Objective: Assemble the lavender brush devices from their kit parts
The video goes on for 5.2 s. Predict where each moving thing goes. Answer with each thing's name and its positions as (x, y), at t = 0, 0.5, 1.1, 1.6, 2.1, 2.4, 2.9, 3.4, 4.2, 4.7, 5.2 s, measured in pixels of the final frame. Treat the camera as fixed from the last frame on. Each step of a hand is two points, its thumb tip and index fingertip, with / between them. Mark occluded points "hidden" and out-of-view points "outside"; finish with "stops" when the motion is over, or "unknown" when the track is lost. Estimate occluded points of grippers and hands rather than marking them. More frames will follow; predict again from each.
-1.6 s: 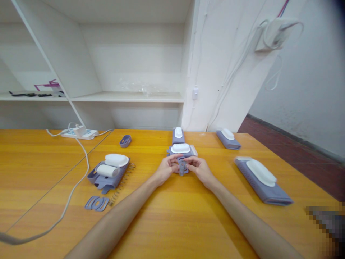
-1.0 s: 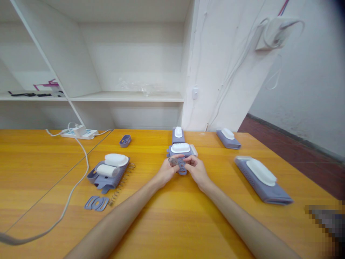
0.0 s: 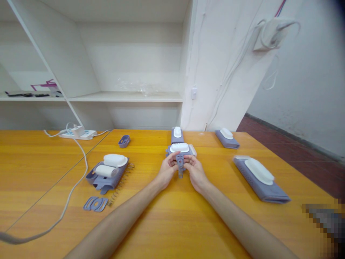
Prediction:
metal coil spring: (179, 164) (178, 163) (176, 160) (167, 156) (165, 154) (165, 154) (174, 154) (178, 155) (178, 150) (182, 149) (184, 148)
left hand: (184, 165)/(181, 153) (183, 165)/(182, 153) (181, 164)/(178, 151) (179, 163)/(178, 154) (179, 163)/(178, 154) (180, 163)/(178, 154) (180, 164)/(180, 154) (183, 164)/(181, 153) (184, 164)/(180, 152) (185, 165)/(177, 152) (179, 158)/(177, 162)
right hand: (183, 165)/(185, 158) (182, 165)/(184, 160) (183, 163)/(183, 158) (183, 161)/(183, 158) (183, 161)/(182, 159) (183, 161)/(182, 159) (182, 161)/(183, 160) (183, 162)/(184, 160) (185, 159)/(185, 159) (183, 162)/(182, 158) (187, 161)/(190, 147)

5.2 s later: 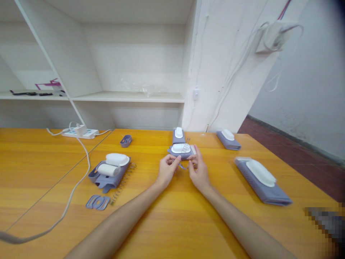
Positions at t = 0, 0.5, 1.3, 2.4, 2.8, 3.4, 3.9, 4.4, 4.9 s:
lavender oval push plate: (182, 167) (206, 159) (204, 163) (208, 160) (209, 160) (216, 150) (216, 144) (209, 151) (201, 149)
metal coil spring: (185, 148) (196, 156) (196, 159) (197, 162) (197, 161) (205, 156) (205, 152) (199, 158) (192, 156)
lavender oval end cap: (126, 141) (126, 141) (127, 140) (166, 150) (165, 157) (183, 165) stops
left hand: (181, 158)/(179, 162) (167, 150)/(167, 153) (142, 144)/(136, 141) (161, 158)/(165, 148) (167, 158)/(163, 158) (187, 173)/(184, 159) (184, 169)/(182, 157) (186, 173)/(184, 158) (186, 173)/(184, 159)
right hand: (189, 162)/(192, 148) (192, 160)/(192, 152) (191, 161)/(187, 159) (191, 160)/(188, 158) (192, 159)/(189, 159) (196, 154)/(193, 157) (195, 155)/(194, 159) (189, 159)/(188, 161) (187, 161)/(186, 163)

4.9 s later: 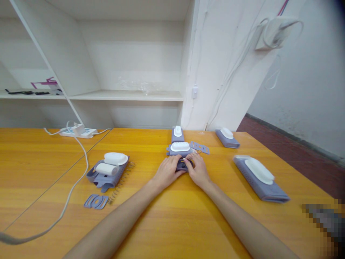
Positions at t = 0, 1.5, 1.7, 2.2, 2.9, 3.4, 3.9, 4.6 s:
lavender oval push plate: (200, 147) (193, 154) (183, 149) (186, 139) (183, 142) (187, 152) (181, 151) (171, 146)
metal coil spring: (191, 155) (187, 159) (182, 157) (181, 149) (171, 148) (175, 152) (171, 153) (166, 151)
lavender oval end cap: (182, 165) (183, 165) (183, 164) (175, 159) (160, 154) (161, 156) stops
left hand: (185, 171)/(182, 158) (185, 171)/(183, 157) (184, 169)/(181, 156) (172, 153)/(166, 148) (159, 145)/(161, 148) (161, 149)/(164, 146) (159, 148)/(163, 146) (162, 150)/(167, 148)
right hand: (186, 159)/(185, 161) (183, 162)/(182, 163) (182, 162)/(182, 162) (183, 163)/(179, 160) (191, 157)/(195, 147) (189, 159)/(189, 150) (192, 155)/(190, 149) (196, 152)/(198, 149)

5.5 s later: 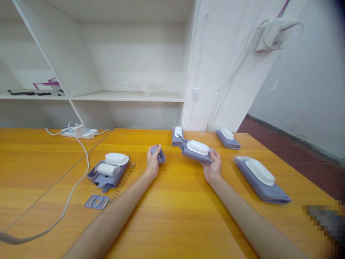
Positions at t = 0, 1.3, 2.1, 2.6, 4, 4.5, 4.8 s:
metal coil spring: (170, 146) (170, 153) (168, 157) hidden hidden hidden hidden
lavender device body with white brush: (197, 152) (192, 155) (184, 159) (183, 158) (180, 158) stops
left hand: (160, 146)/(158, 147) (165, 147)/(163, 144) (164, 148)/(167, 150) stops
right hand: (211, 152)/(212, 149) (207, 151)/(207, 147) (198, 153)/(199, 149) (199, 153)/(200, 148) (193, 156)/(194, 148) stops

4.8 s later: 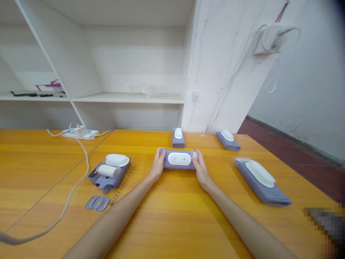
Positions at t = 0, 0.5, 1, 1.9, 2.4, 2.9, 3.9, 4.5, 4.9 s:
lavender device body with white brush: (180, 159) (180, 159) (183, 159) (143, 130) (137, 138) stops
left hand: (165, 150)/(167, 151) (166, 150)/(167, 151) (179, 163)/(168, 147) (148, 136)/(136, 129) (142, 144)/(129, 137) unknown
right hand: (194, 156)/(194, 149) (194, 156)/(194, 149) (198, 155)/(197, 148) (198, 154)/(194, 150) (197, 155)/(194, 151) (197, 155)/(194, 151) (182, 169)/(179, 172) stops

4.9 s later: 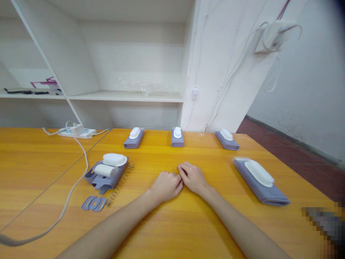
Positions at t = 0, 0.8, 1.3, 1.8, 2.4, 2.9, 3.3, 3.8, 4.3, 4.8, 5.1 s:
white oval brush head: (115, 159) (115, 159) (115, 159) (115, 159) (120, 158) (144, 156) (171, 162) (168, 160) stops
lavender slotted housing: (109, 178) (109, 178) (109, 178) (109, 178) (109, 178) (109, 178) (109, 178) (109, 178) (115, 171) (121, 157) (124, 163)
lavender oval end cap: (91, 175) (91, 175) (91, 175) (91, 175) (91, 175) (91, 175) (91, 175) (91, 175) (92, 173) (113, 147) (117, 146)
left hand: (183, 182)/(178, 184) (183, 182)/(178, 184) (166, 173)/(163, 174) (130, 160)/(117, 152) (127, 158)/(118, 155) (148, 158)/(142, 153) (176, 163)/(169, 158) (168, 162)/(161, 155) (128, 160)/(120, 159) (129, 155)/(123, 149) (132, 154)/(127, 147)

